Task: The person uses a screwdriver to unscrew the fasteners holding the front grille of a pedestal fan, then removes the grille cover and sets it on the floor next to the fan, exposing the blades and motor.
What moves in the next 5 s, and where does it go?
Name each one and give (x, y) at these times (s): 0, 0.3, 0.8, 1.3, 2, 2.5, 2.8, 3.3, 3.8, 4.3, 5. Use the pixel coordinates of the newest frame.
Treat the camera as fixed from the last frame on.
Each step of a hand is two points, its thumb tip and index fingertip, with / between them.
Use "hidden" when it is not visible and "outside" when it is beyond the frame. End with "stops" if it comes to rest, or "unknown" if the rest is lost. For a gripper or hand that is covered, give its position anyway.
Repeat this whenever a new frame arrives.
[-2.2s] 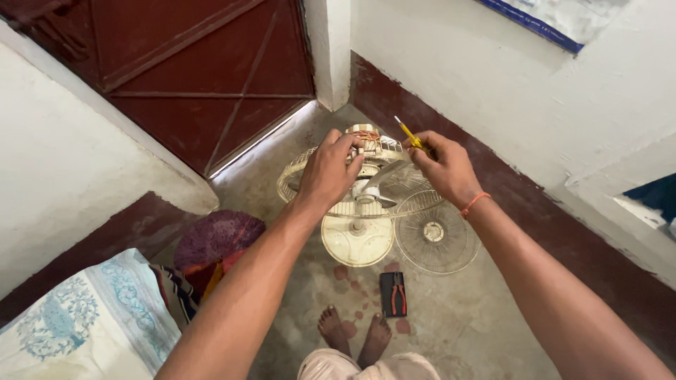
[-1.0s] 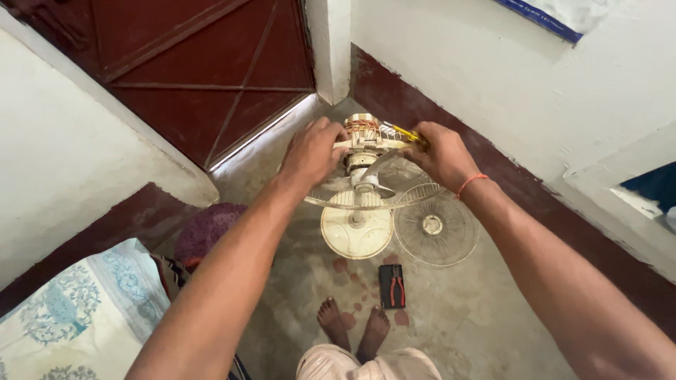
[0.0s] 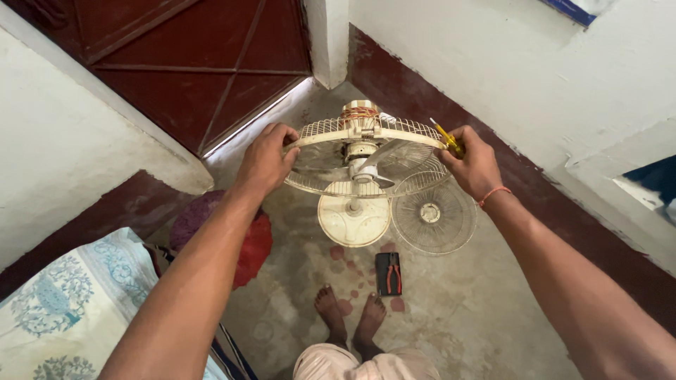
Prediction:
yellow screwdriver: (448, 138) (450, 140) (460, 141) (467, 163) (479, 227) (522, 253) (517, 265) (507, 259) (502, 254) (493, 258) (497, 271)
cream plastic grille rim ring: (364, 165) (366, 164) (392, 198) (382, 219) (394, 239) (444, 267) (445, 285) (431, 269) (440, 280) (448, 296) (440, 288)
left hand: (296, 150)/(292, 137) (283, 155)/(280, 144) (305, 168)/(296, 155) (373, 191)/(373, 180) (434, 226)/(430, 210) (487, 255)/(481, 237) (502, 270)/(493, 249) (479, 261)/(478, 244) (475, 256)/(467, 232) (492, 292)/(473, 259) (475, 280)/(469, 261)
right hand: (438, 151)/(450, 143) (443, 154)/(452, 141) (449, 158)/(455, 150) (451, 182)/(458, 171) (457, 233)/(455, 216) (502, 260)/(503, 239) (506, 268)/(505, 247) (488, 261)/(490, 241) (486, 259)/(486, 242) (482, 269)/(489, 265) (483, 275)/(473, 274)

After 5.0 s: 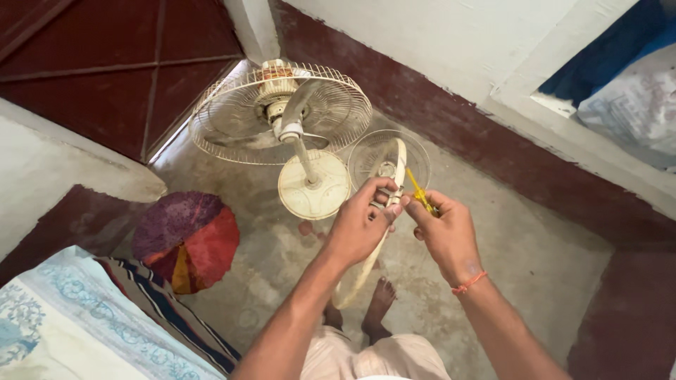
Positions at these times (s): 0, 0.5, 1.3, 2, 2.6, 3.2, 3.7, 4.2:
yellow screwdriver: (419, 193) (411, 190) (399, 182) (394, 181) (391, 174) (395, 168) (392, 176) (393, 173)
cream plastic grille rim ring: (373, 222) (367, 238) (346, 235) (337, 230) (332, 229) (337, 221) stops
left hand: (400, 206)/(394, 190) (373, 212)/(374, 194) (358, 197)/(364, 174) (362, 191)/(357, 172) (353, 191)/(346, 174) (357, 187)/(350, 170) stops
right hand: (406, 199)/(400, 202) (395, 195)/(393, 205) (382, 195)/(382, 182) (376, 190)/(377, 177) (372, 188)/(366, 174) (378, 177)/(370, 167) (369, 182)/(366, 169) (370, 179)/(369, 167)

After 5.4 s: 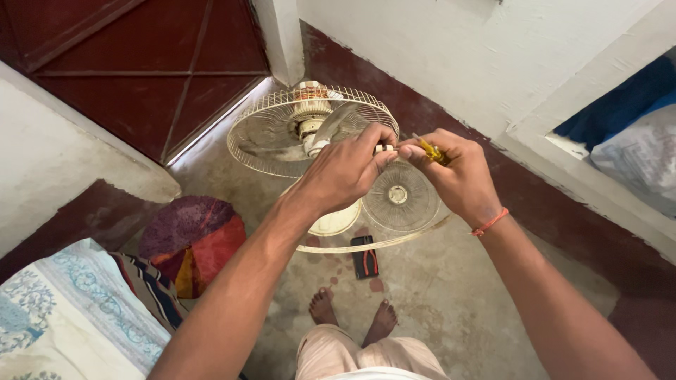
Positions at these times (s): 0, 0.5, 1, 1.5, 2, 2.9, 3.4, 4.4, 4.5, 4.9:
yellow screwdriver: (430, 150) (472, 123) (443, 141) (435, 150) (435, 153) (437, 155) (435, 157) (415, 171) stops
cream plastic grille rim ring: (365, 201) (370, 201) (363, 201) (370, 201) (364, 189) (362, 201) (364, 207) (379, 212) stops
left hand: (392, 156)/(386, 142) (394, 156)/(389, 142) (399, 162)/(391, 147) (397, 170)/(390, 152) (396, 170)/(394, 151) (391, 168)/(386, 159) (394, 173)/(391, 165) (387, 178)/(385, 169) stops
right hand: (405, 152)/(403, 145) (441, 130)/(436, 137) (427, 152)/(411, 151) (412, 164)/(408, 162) (414, 165)/(412, 160) (415, 167)/(408, 165) (415, 170)/(412, 172) (400, 183)/(397, 168) stops

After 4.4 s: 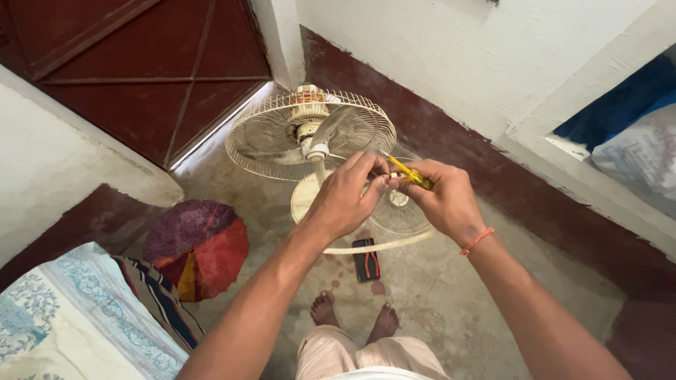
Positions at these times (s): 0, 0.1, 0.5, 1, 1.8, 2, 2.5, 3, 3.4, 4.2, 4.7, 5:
yellow screwdriver: (410, 173) (410, 174) (407, 174) (409, 177) (411, 174) (409, 175) (413, 172) (417, 165) (411, 172) (484, 186) (511, 245) (514, 265)
cream plastic grille rim ring: (375, 214) (373, 215) (377, 215) (384, 220) (380, 215) (382, 220) (381, 214) (382, 216) (386, 207) (432, 236) (407, 265) (416, 229)
left hand: (382, 180)/(380, 172) (385, 182)/(381, 171) (383, 183)/(379, 175) (383, 188)/(387, 177) (388, 178)/(386, 175) (384, 181)/(382, 178) (388, 174)/(382, 170) (356, 160)/(356, 163) (376, 167)/(372, 173) (365, 194)/(368, 187) (389, 220)/(398, 210) (387, 225)/(395, 215)
right hand: (396, 185)/(393, 171) (394, 186)/(392, 172) (391, 187)/(389, 172) (395, 191)/(394, 177) (397, 187)/(395, 176) (393, 188)/(392, 178) (395, 182)/(395, 172) (399, 178)/(403, 170) (397, 189)/(401, 175) (471, 195)/(474, 191) (495, 243)/(489, 250) (496, 253)/(492, 253)

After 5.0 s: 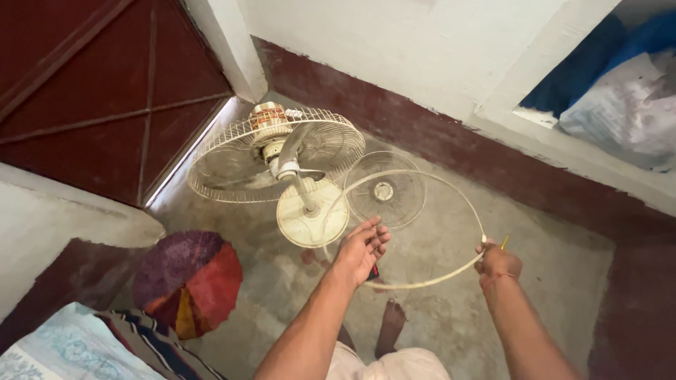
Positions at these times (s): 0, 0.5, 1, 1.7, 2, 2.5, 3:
yellow screwdriver: (504, 245) (473, 243) (453, 211) (420, 216) (410, 223) (413, 194) (432, 163)
cream plastic grille rim ring: (402, 229) (405, 208) (408, 162) (387, 180) (387, 186) (401, 179) (401, 179)
small metal screw: hidden hidden hidden hidden hidden (402, 188) (416, 155)
left hand: (373, 230)/(379, 218) (394, 221)/(399, 216) (393, 192)/(399, 187) (384, 204)/(385, 201) (381, 208)/(382, 205) (384, 186)/(381, 179) (390, 155)/(382, 145)
right hand: (485, 236)/(481, 237) (456, 233)/(446, 235) (437, 202)/(435, 200) (412, 209)/(413, 208) (405, 216)/(403, 215) (412, 186)/(401, 173) (430, 152)/(411, 135)

